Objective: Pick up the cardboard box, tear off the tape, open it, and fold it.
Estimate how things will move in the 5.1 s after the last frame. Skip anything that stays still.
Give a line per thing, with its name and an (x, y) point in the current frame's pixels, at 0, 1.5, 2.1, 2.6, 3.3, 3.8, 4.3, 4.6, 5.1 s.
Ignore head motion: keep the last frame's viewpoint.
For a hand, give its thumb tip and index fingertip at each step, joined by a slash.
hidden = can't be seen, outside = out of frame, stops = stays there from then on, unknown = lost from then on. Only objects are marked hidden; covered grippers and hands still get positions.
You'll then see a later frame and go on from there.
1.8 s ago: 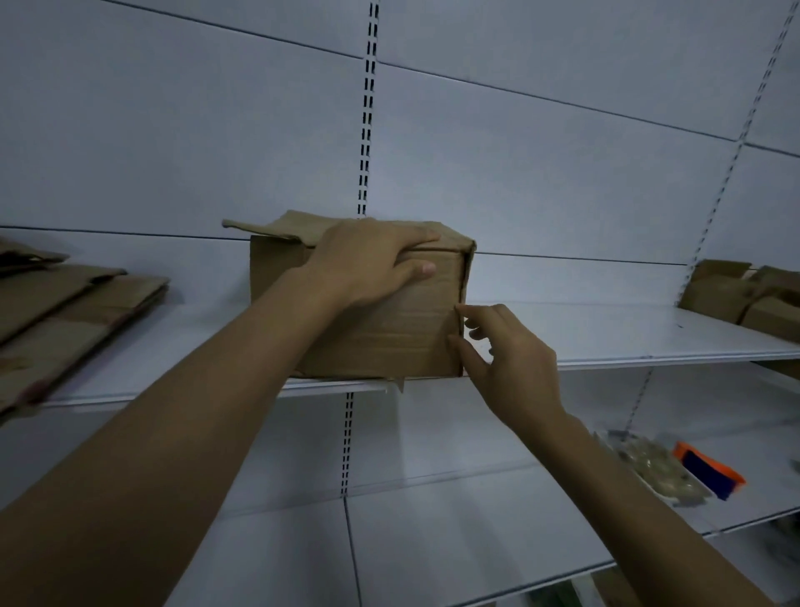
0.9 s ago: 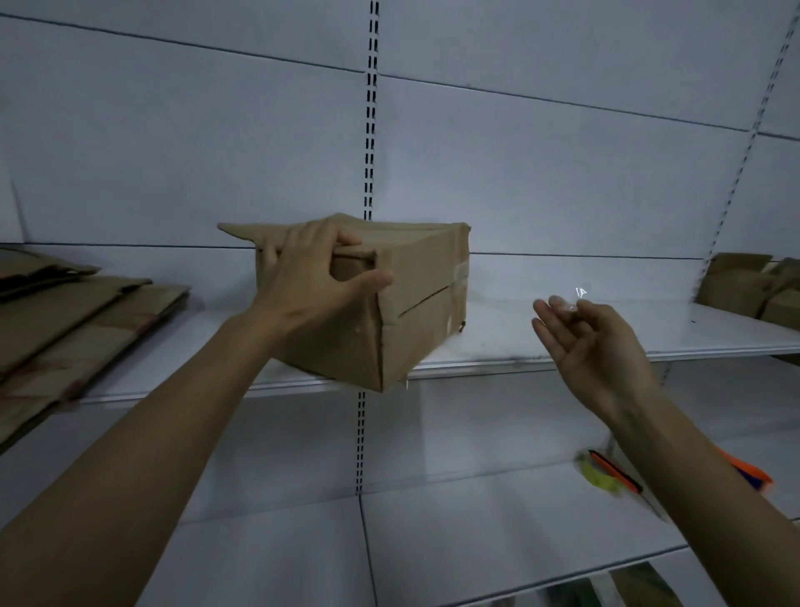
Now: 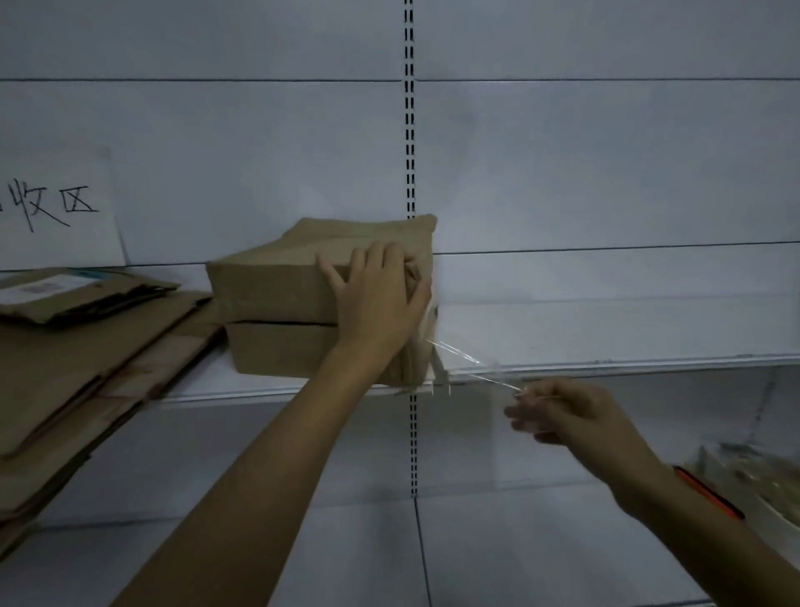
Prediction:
brown cardboard box: (325, 304) (362, 302) (362, 300) (391, 297) stops
strip of clear packing tape: (475, 364) (593, 288) (512, 353) (678, 542) outside outside outside outside hidden
left hand: (427, 271)/(406, 265) (392, 269)/(356, 243) (466, 353)/(439, 310) (733, 542)/(658, 478) outside unknown
right hand: (524, 399)/(511, 403) (631, 296)/(612, 291) (567, 380)/(560, 361) (651, 547)/(651, 483) outside unknown

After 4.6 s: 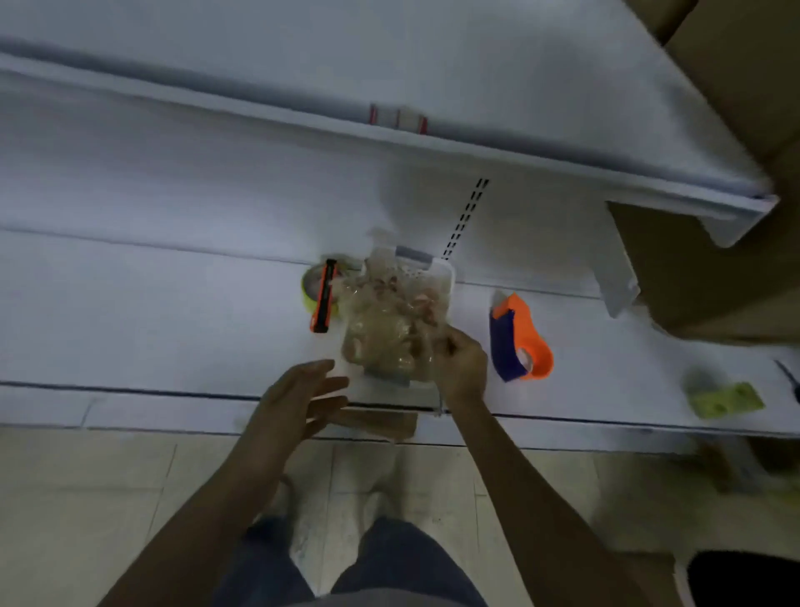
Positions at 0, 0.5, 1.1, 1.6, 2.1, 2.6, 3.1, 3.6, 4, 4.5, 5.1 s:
left hand: (321, 365)/(342, 360) (334, 431)/(349, 419) (367, 419)/(361, 406) (335, 424)/(323, 407) (235, 443)/(223, 405) outside unknown
right hand: (440, 337)/(432, 349) (412, 348)/(420, 321) (437, 353)/(469, 315) (365, 411)/(357, 386) (336, 366)/(336, 331) outside unknown

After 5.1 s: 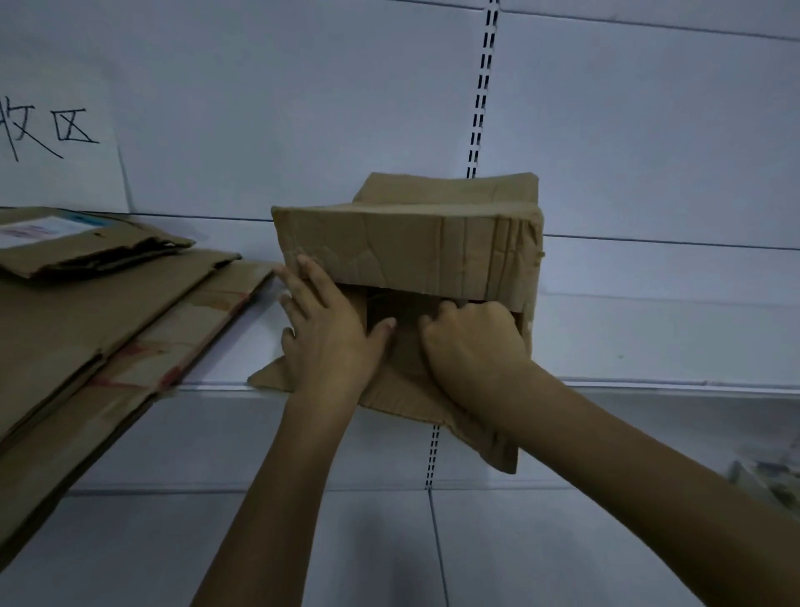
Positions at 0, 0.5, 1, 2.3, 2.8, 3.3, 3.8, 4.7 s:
brown cardboard box: (410, 300) (420, 305) (510, 310) (664, 351) (528, 244) (468, 252) (258, 69) (87, 274)
left hand: (395, 314)/(299, 250) (394, 322)/(304, 240) (478, 325)/(345, 264) (622, 430)/(655, 387) (542, 187)/(554, 187) (387, 175)/(449, 177) outside outside
right hand: (421, 326)/(431, 329) (421, 361)/(440, 360) (561, 375)/(570, 393) outside (694, 382)/(662, 312) (562, 370)/(538, 312) (363, 265)/(355, 184) outside/(14, 223)

